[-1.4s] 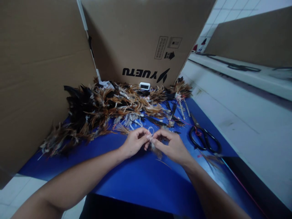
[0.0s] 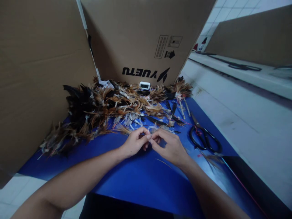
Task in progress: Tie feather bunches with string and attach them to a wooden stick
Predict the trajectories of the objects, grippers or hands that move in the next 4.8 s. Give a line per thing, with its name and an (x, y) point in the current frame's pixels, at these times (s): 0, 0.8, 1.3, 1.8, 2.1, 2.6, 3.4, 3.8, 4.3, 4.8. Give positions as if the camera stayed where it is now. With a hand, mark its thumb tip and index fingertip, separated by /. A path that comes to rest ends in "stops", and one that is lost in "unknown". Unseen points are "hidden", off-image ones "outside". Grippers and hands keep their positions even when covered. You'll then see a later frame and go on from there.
white string: (151, 130) (151, 129) (151, 129) (151, 130) (150, 129) (150, 127) (150, 129) (153, 135) (152, 137) (152, 137)
right hand: (153, 140)/(152, 141) (152, 140)/(151, 141) (152, 139)/(151, 140) (154, 136)/(154, 138) (154, 137)/(152, 138) (158, 132)/(158, 136) (155, 134)/(156, 137) (157, 133)/(158, 136) (153, 137)/(154, 137) (155, 136)/(156, 137)

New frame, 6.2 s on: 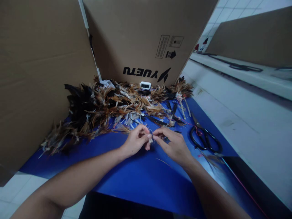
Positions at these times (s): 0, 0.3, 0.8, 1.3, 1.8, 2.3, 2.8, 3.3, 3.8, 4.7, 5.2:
small brown feather bunch: (151, 140) (151, 141) (151, 141) (151, 143) (151, 142) (151, 140) (151, 138) (152, 142) (153, 148) (152, 145) (152, 144)
white string: (151, 133) (151, 134) (152, 135) (154, 138) (153, 142) (154, 141) (154, 138) (156, 136) (156, 139) (155, 127) (154, 127)
left hand: (153, 135)/(148, 135) (153, 136)/(149, 136) (154, 137)/(150, 138) (155, 138)/(152, 139) (154, 135)/(152, 137) (153, 135)/(151, 136) (151, 134)/(150, 134) (154, 137)/(151, 133) (158, 144)/(155, 143) (155, 140)/(153, 139) (155, 139)/(151, 138)
right hand: (155, 136)/(153, 136) (155, 136)/(153, 137) (155, 137)/(152, 137) (156, 135)/(155, 135) (153, 140)/(152, 129) (157, 139)/(156, 141) (158, 138)/(157, 139) (163, 135)/(162, 138) (160, 137)/(158, 140) (154, 140)/(153, 141) (156, 139)/(155, 142)

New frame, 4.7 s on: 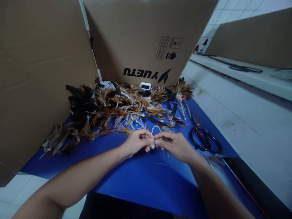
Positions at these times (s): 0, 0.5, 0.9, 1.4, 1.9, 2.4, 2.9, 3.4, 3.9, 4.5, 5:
small brown feather bunch: (153, 145) (153, 145) (153, 143) (153, 142) (152, 143) (152, 142) (152, 143) (152, 138) stops
white string: (155, 128) (154, 127) (152, 127) (152, 128) (152, 130) (152, 130) (153, 134) (153, 141) (152, 142) (151, 140) (151, 140)
left hand: (156, 140)/(153, 140) (155, 140)/(152, 139) (156, 139)/(150, 138) stops

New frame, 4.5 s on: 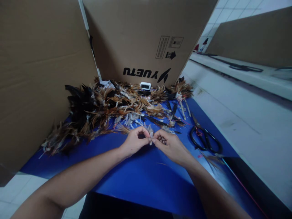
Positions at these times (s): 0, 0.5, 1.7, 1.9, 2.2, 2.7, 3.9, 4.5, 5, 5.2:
white string: (151, 140) (150, 140) (151, 137) (151, 137) (151, 137) (151, 137) (150, 138) (152, 135) stops

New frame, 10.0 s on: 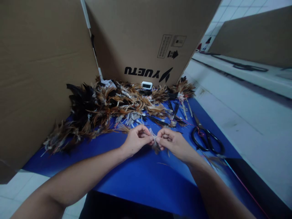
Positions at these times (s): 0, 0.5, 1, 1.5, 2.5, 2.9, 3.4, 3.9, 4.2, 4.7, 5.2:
left hand: (156, 138)/(149, 135) (156, 138)/(149, 135) (155, 138)/(149, 135) (155, 137)/(148, 135) (155, 137)/(149, 135) (155, 137)/(148, 134) (155, 138)/(149, 134) (157, 140)/(154, 134) stops

